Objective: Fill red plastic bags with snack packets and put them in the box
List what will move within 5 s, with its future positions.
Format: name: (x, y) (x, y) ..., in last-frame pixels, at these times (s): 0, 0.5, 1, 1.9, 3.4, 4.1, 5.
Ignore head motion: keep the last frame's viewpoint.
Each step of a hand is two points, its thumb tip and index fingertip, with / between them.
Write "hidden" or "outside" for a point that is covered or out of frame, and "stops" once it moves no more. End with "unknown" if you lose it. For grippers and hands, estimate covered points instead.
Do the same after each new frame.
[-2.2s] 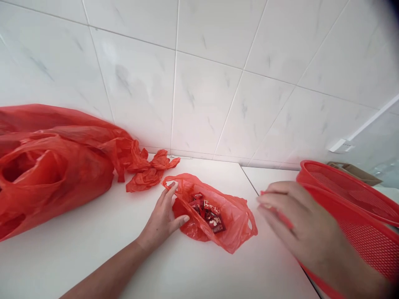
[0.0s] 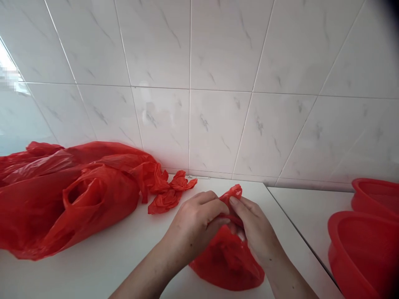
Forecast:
red plastic bag with snacks: (227, 257) (225, 255) (231, 249) (223, 260) (101, 256) stops
red plastic bag: (164, 201) (164, 201) (164, 201) (164, 201) (196, 204) (186, 201) (228, 217)
crumpled red plastic bag: (181, 182) (181, 182) (181, 182) (181, 182) (213, 182) (176, 174) (190, 196)
left hand: (221, 216)/(230, 219) (214, 209)/(213, 214) (214, 226)/(213, 236) (199, 253)/(224, 249) (190, 217)/(188, 218) (183, 209)/(183, 209) (181, 205)/(188, 210)
right hand: (231, 195)/(229, 217) (229, 212)/(222, 202) (239, 197)/(232, 195) (233, 210)/(229, 210) (220, 213)/(222, 198) (215, 219)/(211, 212) (254, 199)/(254, 206)

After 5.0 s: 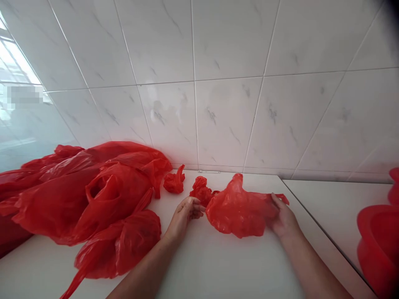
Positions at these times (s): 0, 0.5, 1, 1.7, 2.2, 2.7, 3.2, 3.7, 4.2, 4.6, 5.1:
red plastic bag: (240, 210) (236, 209) (232, 207) (230, 198) (231, 211) (226, 208) (240, 218) (244, 216) (233, 218) (232, 221) (223, 215)
crumpled red plastic bag: (201, 190) (190, 173) stops
left hand: (192, 199)/(199, 204) (197, 188)/(194, 181) (207, 202)/(209, 198) (206, 203)/(204, 198) (240, 234)/(249, 236) (202, 208)/(208, 196) (217, 223)/(227, 211) (214, 202)/(217, 197) (215, 229)/(220, 219) (219, 222)/(223, 204) (213, 215)/(214, 197)

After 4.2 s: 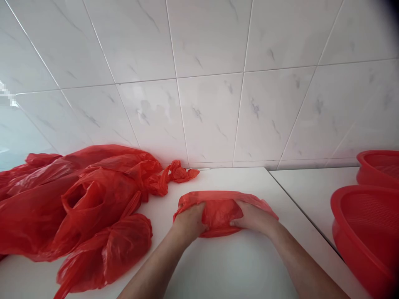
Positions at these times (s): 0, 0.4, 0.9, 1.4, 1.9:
red plastic bag: (223, 213) (221, 216) (213, 211) (220, 225) (217, 233)
left hand: (206, 225)/(211, 214) (209, 218)/(212, 200) (204, 211)/(203, 194) (193, 198)/(192, 206) (194, 202)/(194, 208)
right hand: (232, 221)/(230, 206) (241, 218)/(237, 214) (231, 203)/(225, 200) (239, 198)/(240, 202) (218, 222)/(214, 210)

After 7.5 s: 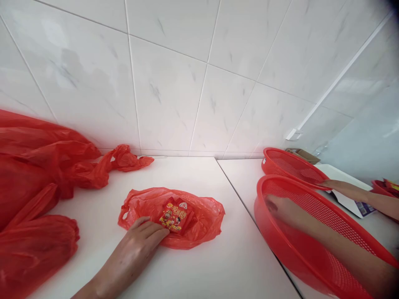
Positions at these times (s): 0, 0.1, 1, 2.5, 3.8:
red plastic bag: (173, 218) (173, 218) (183, 223) (182, 234) (184, 230)
red snack packet with white logo: hidden (270, 189) (180, 237) hidden hidden
left hand: (162, 238)/(171, 236) (162, 239)/(172, 235) (133, 209)/(118, 194) (174, 188)/(178, 181) (169, 196)/(170, 200)

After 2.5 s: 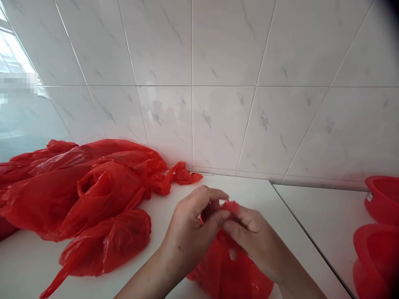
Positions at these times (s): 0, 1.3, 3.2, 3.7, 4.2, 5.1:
red plastic bag with snacks: (109, 243) (109, 243) (109, 243) hidden hidden (43, 228)
red plastic bag: (231, 264) (233, 261) hidden hidden (65, 251) (65, 251)
crumpled red plastic bag: (185, 174) (185, 174) (185, 174) (185, 174) (185, 174) (201, 183)
left hand: (224, 210)/(229, 204) (218, 217)/(220, 221) unknown
right hand: (221, 218)/(217, 230) (235, 205)/(224, 202) unknown

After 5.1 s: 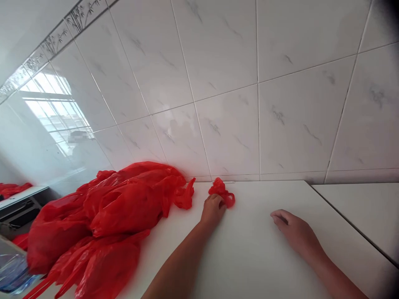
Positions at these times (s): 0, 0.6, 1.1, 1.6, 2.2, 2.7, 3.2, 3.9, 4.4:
crumpled red plastic bag: (221, 193) (235, 222) (235, 209) (245, 215) (248, 222) (247, 227) (247, 232) (246, 253) (244, 247)
left hand: (226, 207)/(225, 204) (224, 215)/(223, 216) (200, 201)/(199, 201) (206, 205)/(206, 201) (211, 208)/(212, 206) (209, 208)/(206, 200) unknown
right hand: (274, 217)/(272, 220) (245, 224)/(246, 215) (281, 215)/(283, 208) (279, 206)/(269, 211) (258, 227)/(258, 236) unknown

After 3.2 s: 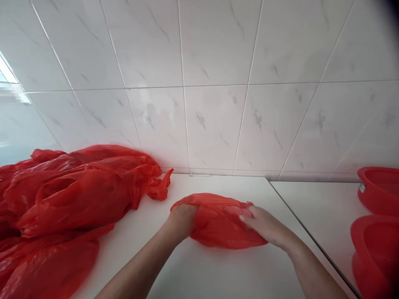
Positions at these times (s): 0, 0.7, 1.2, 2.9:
crumpled red plastic bag: (221, 221) (221, 240) (217, 234) (217, 216)
right hand: (242, 214)/(242, 221) (238, 202)/(237, 196) (232, 222)/(231, 199) (222, 218)/(220, 222)

